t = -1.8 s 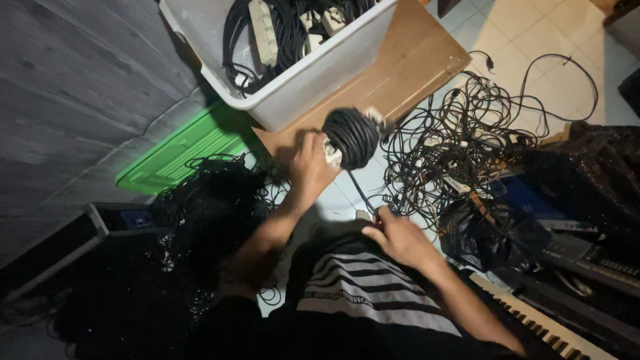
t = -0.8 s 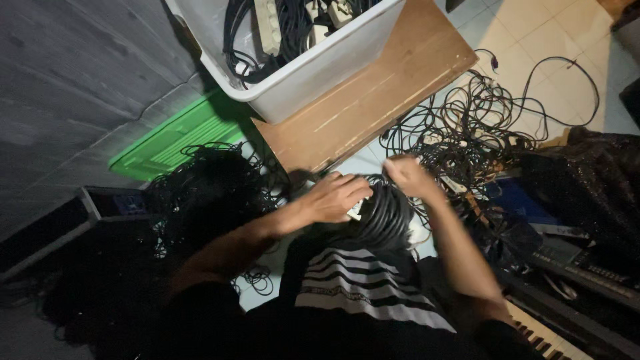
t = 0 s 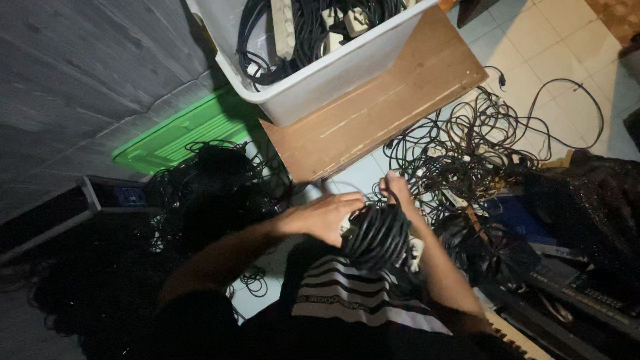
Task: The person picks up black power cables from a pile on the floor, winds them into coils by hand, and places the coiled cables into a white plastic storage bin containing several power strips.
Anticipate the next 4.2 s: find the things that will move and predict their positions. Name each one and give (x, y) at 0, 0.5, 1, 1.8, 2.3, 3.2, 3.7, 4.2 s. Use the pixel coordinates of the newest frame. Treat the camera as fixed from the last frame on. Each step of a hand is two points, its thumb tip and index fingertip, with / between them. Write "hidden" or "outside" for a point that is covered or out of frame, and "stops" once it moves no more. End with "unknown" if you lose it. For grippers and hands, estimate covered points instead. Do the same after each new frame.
black extension cord wound around a white power strip: (378, 237) (352, 182) (360, 160) (355, 197) (288, 164) (232, 133) (241, 114) (242, 118)
left hand: (351, 246)/(361, 215) (328, 175)/(335, 167) (332, 171)/(335, 149) (321, 199)/(322, 181) (269, 197)/(247, 166) (206, 171)/(189, 144) (238, 152)/(209, 115) (261, 136)/(248, 97)
right hand: (388, 178)/(384, 196) (412, 190)/(423, 203) (355, 229)/(356, 236) (382, 179)/(360, 174) (308, 202)/(345, 148) (241, 160)/(277, 108) (266, 105)/(248, 108) (262, 103)/(253, 105)

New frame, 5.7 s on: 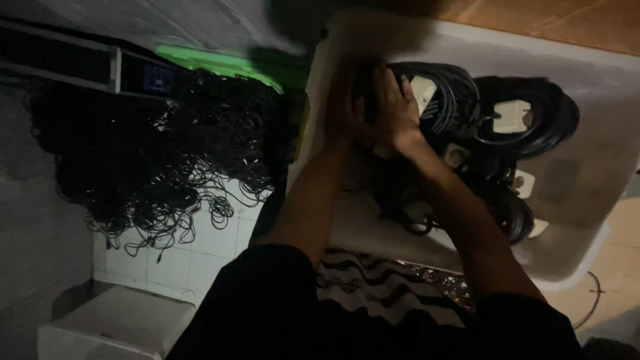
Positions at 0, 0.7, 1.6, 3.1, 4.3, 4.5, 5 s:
black extension cord wound around a white power strip: (366, 100) (538, 200) stops
black power cable with plug: hidden hidden hidden (467, 234) (481, 254) (481, 268) (486, 293)
left hand: (360, 94)/(352, 69) (405, 85)/(412, 54) (432, 307)/(443, 300) (416, 270)/(419, 266) (463, 266)/(467, 262) (431, 287)/(443, 290) (457, 285)/(452, 284)
right hand: (366, 116)/(377, 73) (396, 129)/(402, 79) (454, 357)/(455, 350) (413, 280)/(415, 277) (478, 277)/(473, 261) (464, 285)/(467, 277) (446, 327)/(457, 319)

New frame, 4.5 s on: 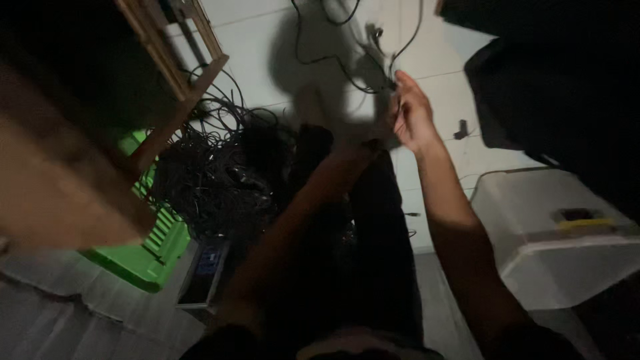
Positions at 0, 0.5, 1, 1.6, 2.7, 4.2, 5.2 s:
black power cable with plug: (362, 68) (344, 122) (309, 241) (351, 279) (322, 349) outside outside
left hand: (357, 174)/(375, 151) (343, 149)/(360, 140) (236, 177)/(313, 179) (337, 293)/(356, 278) (314, 356)/(357, 344) outside outside
right hand: (403, 92)/(402, 73) (382, 211)/(376, 189) (369, 279)/(367, 273) (420, 236)/(422, 226) (323, 285)/(332, 267) (214, 295)/(177, 277) (197, 333)/(164, 313)

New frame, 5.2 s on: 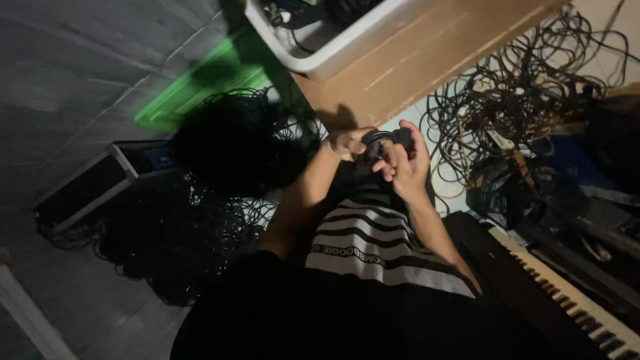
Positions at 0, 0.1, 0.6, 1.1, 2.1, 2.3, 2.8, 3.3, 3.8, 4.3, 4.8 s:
black power cable with plug: (382, 144) (378, 147) (386, 127) (349, 133) (297, 72) (279, 45) outside (308, 3) (303, 22) (259, 2) hidden
left hand: (359, 150)/(388, 166) (367, 129)/(391, 164) (383, 118)/(391, 142) (336, 167)/(364, 147) (307, 89)/(291, 68) (303, 80)/(285, 50) outside (317, 11)/(298, 1) (316, 39)/(295, 25) (306, 23)/(301, 13) (356, 133)/(361, 108)
right hand: (396, 146)/(401, 124) (395, 143)/(402, 124) (388, 129)/(402, 108) (369, 133)/(374, 108) (305, 86)/(320, 43) (300, 64)/(304, 17) outside (316, 10)/outside (310, 35)/(316, 19) (312, 34)/(304, 27) (366, 121)/(362, 118)

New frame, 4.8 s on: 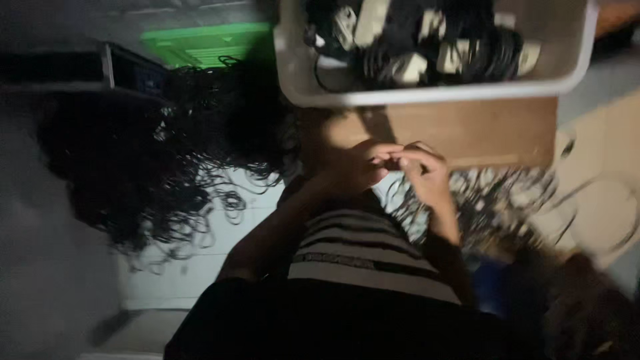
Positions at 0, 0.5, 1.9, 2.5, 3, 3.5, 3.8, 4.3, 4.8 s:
black power cable: hidden hidden (446, 181) (446, 181) (446, 181) (469, 208) (471, 235) (463, 287) (485, 358)
left hand: (390, 171)/(401, 143) (414, 244)/(427, 225) (417, 236)/(420, 233) (449, 193)/(454, 187) (449, 204)/(454, 198) (451, 220)/(449, 215) (448, 250)/(463, 232) (456, 285)/(451, 283) outside
right hand: (402, 154)/(398, 149) (462, 235)/(460, 223) (424, 268)/(424, 266) (472, 229)/(472, 227) (479, 221)/(493, 226) (488, 231)/(479, 230) (448, 257)/(443, 258) (477, 300)/(471, 298) (532, 341)/(525, 344)

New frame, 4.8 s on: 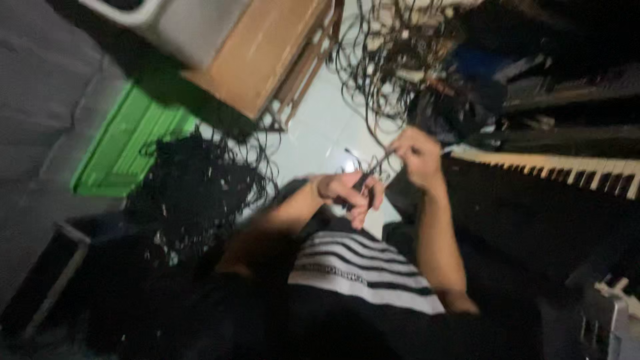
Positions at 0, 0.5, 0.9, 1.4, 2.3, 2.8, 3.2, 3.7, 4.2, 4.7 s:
black power cable: (370, 175) (327, 79) (381, 152) (340, 100) (371, 142) (362, 145) (355, 138) (378, 150) (376, 140) (347, 94)
left hand: (366, 206)/(377, 209) (357, 85)/(364, 49) (383, 185)/(380, 188) (372, 139)/(353, 111) (383, 167)/(376, 160) (373, 172)/(367, 166) (369, 126)/(367, 140) (392, 184)/(361, 184) (396, 163)/(377, 157) (383, 109)/(368, 101)
right hand: (398, 143)/(400, 152) (363, 152)/(362, 167) (400, 90)/(414, 108) (385, 142)/(388, 150) (370, 110)/(373, 130) (411, 88)/(421, 109) (430, 83)/(438, 108) (396, 112)/(371, 104) (403, 94)/(419, 107) (360, 145)/(368, 164)

